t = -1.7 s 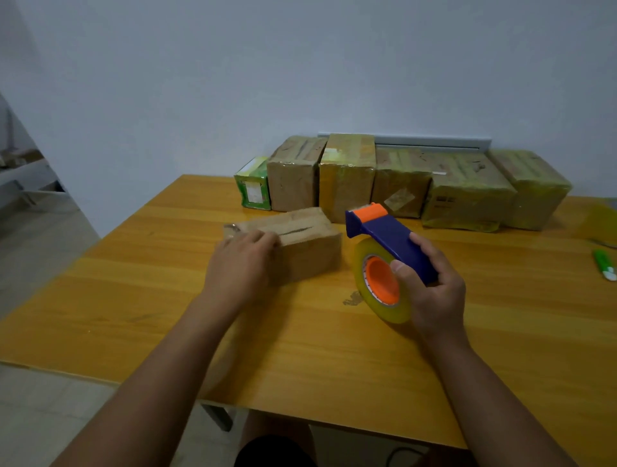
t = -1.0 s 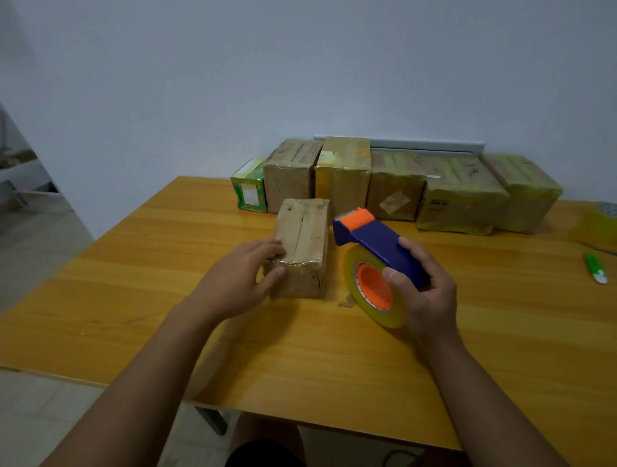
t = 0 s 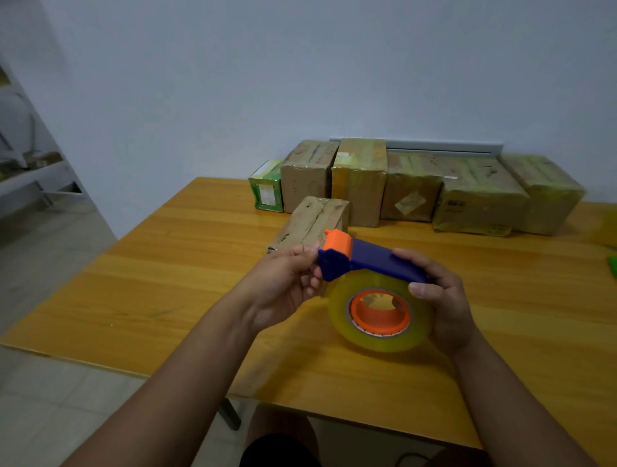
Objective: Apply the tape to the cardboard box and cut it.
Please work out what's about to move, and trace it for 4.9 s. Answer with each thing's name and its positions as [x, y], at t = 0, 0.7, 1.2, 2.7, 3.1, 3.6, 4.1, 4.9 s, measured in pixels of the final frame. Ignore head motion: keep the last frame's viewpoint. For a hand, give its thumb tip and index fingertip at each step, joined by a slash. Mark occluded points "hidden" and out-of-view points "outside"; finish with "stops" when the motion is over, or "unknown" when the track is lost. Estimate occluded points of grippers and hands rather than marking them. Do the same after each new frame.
blue and orange tape dispenser: [377, 287] [371, 294] [386, 280] [383, 278] [382, 279] [386, 280] [407, 291] [397, 279]
left hand: [316, 255]/[327, 260] [306, 269]/[316, 279] [258, 228]/[258, 246] [286, 252]/[280, 239] [312, 283]/[309, 253] [319, 274]/[309, 253] [308, 273]/[307, 244] [326, 259]/[308, 248]
right hand: [410, 290]/[393, 252] [401, 298]/[386, 258] [400, 290]/[390, 248] [389, 275]/[378, 244] [386, 274]/[377, 243] [391, 275]/[382, 243] [393, 283]/[382, 258] [395, 255]/[397, 236]

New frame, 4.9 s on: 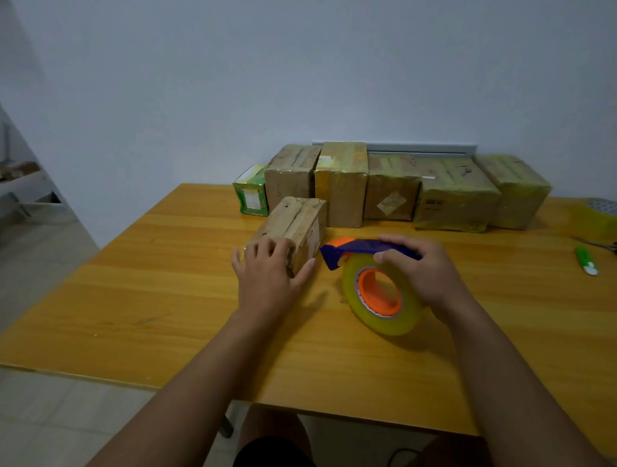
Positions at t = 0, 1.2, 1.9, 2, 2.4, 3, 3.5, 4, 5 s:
small brown cardboard box: [288, 239] [281, 242] [280, 241] [281, 241] [282, 242] [279, 240] [276, 242] [265, 245] [268, 247]
blue and orange tape dispenser: [378, 276] [358, 257] stops
left hand: [311, 260]/[293, 250] [302, 273]/[291, 252] [298, 261]/[288, 254] [298, 259]/[289, 254] [296, 251]/[292, 246] [299, 255]/[286, 251] [276, 260]/[274, 247] [276, 260]/[266, 252] [273, 271]/[274, 246]
right hand: [375, 253]/[377, 235] [361, 261]/[376, 230] stops

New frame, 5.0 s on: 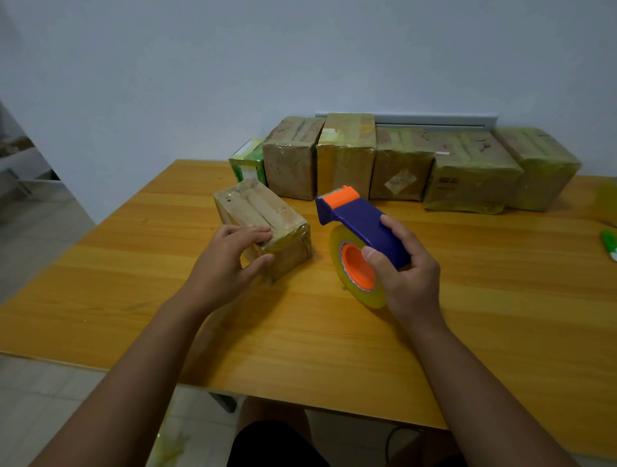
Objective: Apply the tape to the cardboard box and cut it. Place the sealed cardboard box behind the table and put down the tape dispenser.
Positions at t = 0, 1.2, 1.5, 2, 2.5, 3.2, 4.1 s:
small brown cardboard box: [264, 229] [259, 228] [259, 226] [227, 222] [177, 189] [213, 157] [208, 161]
blue and orange tape dispenser: [363, 243] [364, 244] [364, 243] [346, 240] [269, 211] [263, 206] [316, 231]
left hand: [270, 256]/[272, 228] [279, 244]/[271, 240] [283, 239]/[276, 240] [239, 253]/[246, 224] [185, 223]/[173, 187] [224, 195]/[214, 154] [242, 219]/[234, 181]
right hand: [370, 250]/[387, 214] [371, 249]/[387, 214] [370, 250]/[386, 214] [349, 248]/[365, 212] [264, 209]/[283, 184] [266, 209]/[280, 184] [313, 218]/[333, 196]

